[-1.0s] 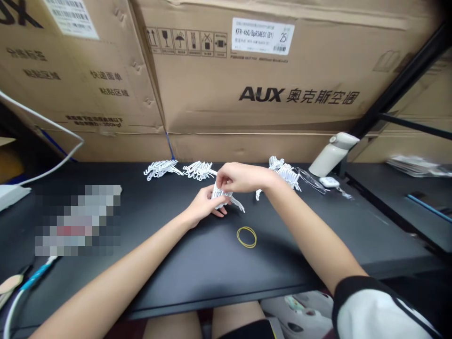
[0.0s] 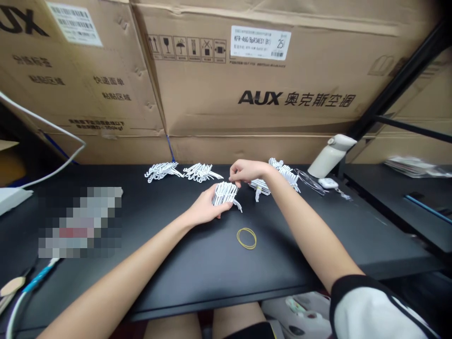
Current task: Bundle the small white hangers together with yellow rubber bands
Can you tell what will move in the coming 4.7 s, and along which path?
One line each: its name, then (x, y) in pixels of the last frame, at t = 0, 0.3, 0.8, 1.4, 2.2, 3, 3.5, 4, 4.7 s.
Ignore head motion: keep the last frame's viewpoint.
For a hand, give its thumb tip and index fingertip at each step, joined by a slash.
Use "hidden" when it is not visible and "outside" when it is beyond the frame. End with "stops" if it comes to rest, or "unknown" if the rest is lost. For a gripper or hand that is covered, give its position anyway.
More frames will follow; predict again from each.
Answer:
bundle of small white hangers: (225, 194) (222, 189) (212, 185) (211, 189) (204, 185) (194, 182) stops
yellow rubber band: (230, 183) (236, 184) (227, 181) (219, 186) (225, 185) (233, 187) (229, 185) (238, 197) (246, 235)
left hand: (231, 204)/(229, 193) (229, 201)/(227, 189) (215, 186)/(220, 185) (219, 184)/(220, 186) (213, 178)/(212, 181) (199, 172)/(198, 176) stops
right hand: (232, 183)/(237, 185) (238, 183)/(240, 183) (230, 182)/(232, 183) (224, 188)/(221, 187) (235, 187)/(236, 188) (242, 191)/(241, 191) (238, 191)/(235, 185) (239, 191)/(233, 187) (247, 234)/(234, 226)

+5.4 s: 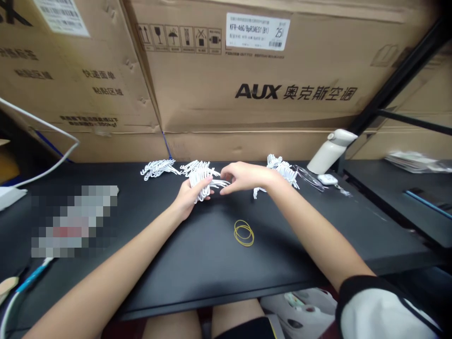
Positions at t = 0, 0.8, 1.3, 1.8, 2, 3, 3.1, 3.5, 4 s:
bundle of small white hangers: (201, 184) (203, 180) (231, 157) (230, 165) (229, 166) (229, 167) (229, 167) hidden hidden
bundle of small white hangers: (258, 190) (258, 190) (258, 190) (258, 190) (258, 190) (260, 187) (253, 186) (213, 173) (201, 177)
left hand: (213, 179)/(212, 179) (200, 169)/(210, 174) (194, 166)/(208, 172) (196, 167)/(208, 174) (198, 168)/(208, 174) (206, 174)/(209, 177) (209, 179)/(209, 176) (223, 197)/(222, 181) (214, 180)/(214, 174)
right hand: (223, 195)/(226, 186) (211, 186)/(222, 190) (235, 161)/(239, 170) (237, 168)/(243, 175) (236, 169)/(241, 175) (251, 191)/(251, 183) (243, 190)/(244, 180) (203, 178)/(216, 164) (210, 170)/(215, 170)

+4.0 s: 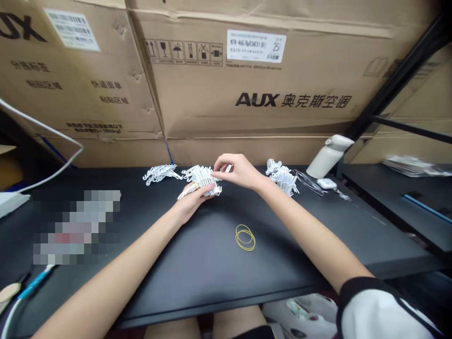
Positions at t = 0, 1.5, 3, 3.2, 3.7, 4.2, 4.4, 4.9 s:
bundle of small white hangers: (204, 182) (206, 186) (216, 201) (215, 198) (214, 209) (215, 211) (218, 206) (221, 211)
yellow rubber band: (194, 188) (192, 190) (204, 193) (203, 190) (212, 196) stops
left hand: (216, 185)/(215, 178) (217, 194)/(215, 188) (220, 191)/(228, 200) (221, 188)/(224, 196) (223, 206)/(233, 212) (228, 212)/(232, 214) (230, 206)/(230, 205) (233, 214)/(227, 207)
right hand: (212, 175)/(216, 175) (215, 187)/(217, 188) (215, 182)/(218, 183) (216, 179)/(218, 182) (212, 182)/(214, 180) (204, 186)/(210, 185) (210, 184)/(215, 184) (217, 202)/(213, 199)

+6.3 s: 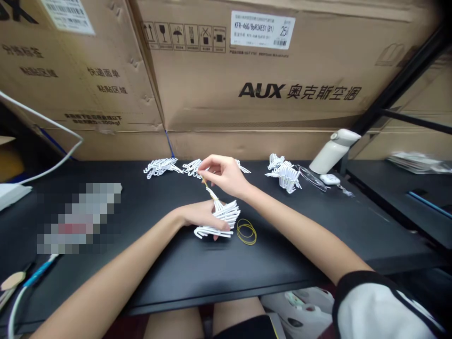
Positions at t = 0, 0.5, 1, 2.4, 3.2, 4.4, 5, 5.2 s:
bundle of small white hangers: (222, 218) (222, 222) (221, 219) (198, 185) (206, 181) hidden (171, 186) (174, 188)
yellow rubber band: (205, 183) (207, 197) (217, 195) (246, 230) stops
left hand: (229, 233)/(227, 226) (228, 236)/(225, 230) (230, 235)/(227, 228) (207, 177)/(207, 181) (217, 182)/(218, 179) unknown
right hand: (201, 173)/(202, 173) (196, 190)/(196, 191) (206, 186)/(206, 186) (247, 231)/(238, 221) (220, 182)/(221, 186) (231, 173)/(223, 173) stops

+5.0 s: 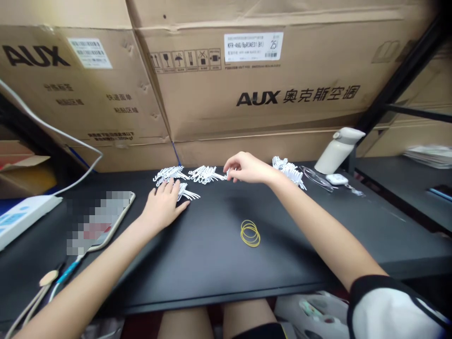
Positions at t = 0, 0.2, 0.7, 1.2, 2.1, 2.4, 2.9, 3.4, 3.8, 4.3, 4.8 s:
bundle of small white hangers: (178, 192) (181, 193) (179, 189) (163, 190) (158, 192) (158, 197) stops
bundle of small white hangers: (294, 175) (294, 175) (294, 175) (289, 176) (283, 183) (275, 182) (237, 199) (221, 193) (219, 195) (228, 201) (229, 210)
left hand: (187, 201)/(180, 184) (185, 201)/(184, 187) (181, 195)/(184, 185) (175, 192)/(176, 182) (172, 191)/(169, 193) (181, 191)/(177, 187) (248, 212)/(245, 195) (235, 206)/(234, 192) (235, 206)/(232, 196) (233, 217)/(237, 207) (230, 226)/(234, 225)
right hand: (232, 176)/(225, 176) (232, 177)/(225, 177) (235, 172)/(227, 172) (290, 158)/(292, 160) (275, 171)/(280, 171) (271, 166)/(273, 167) (244, 182)/(242, 181) (233, 202)/(232, 197) (230, 204)/(230, 205) (238, 205)/(242, 205) (237, 202)/(243, 203)

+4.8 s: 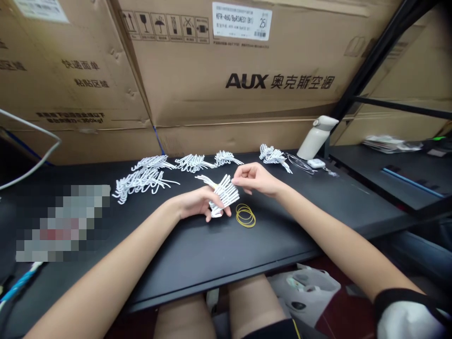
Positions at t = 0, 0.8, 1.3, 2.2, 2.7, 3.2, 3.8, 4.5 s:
bundle of small white hangers: (222, 195) (224, 187) (231, 187) (240, 182) stops
left hand: (225, 209)/(230, 209) (239, 199)/(240, 190) (246, 203)/(246, 195) (233, 190)/(232, 178) (230, 189)/(231, 181) (229, 183)/(227, 186) (232, 189)/(231, 186) (225, 181)/(227, 182)
right hand: (232, 184)/(237, 186) (229, 171)/(224, 175) (224, 178)/(219, 180) (233, 170)/(236, 170) (231, 172)/(231, 172) (230, 171)/(231, 177) (229, 178)/(229, 177) (232, 174)/(230, 174)

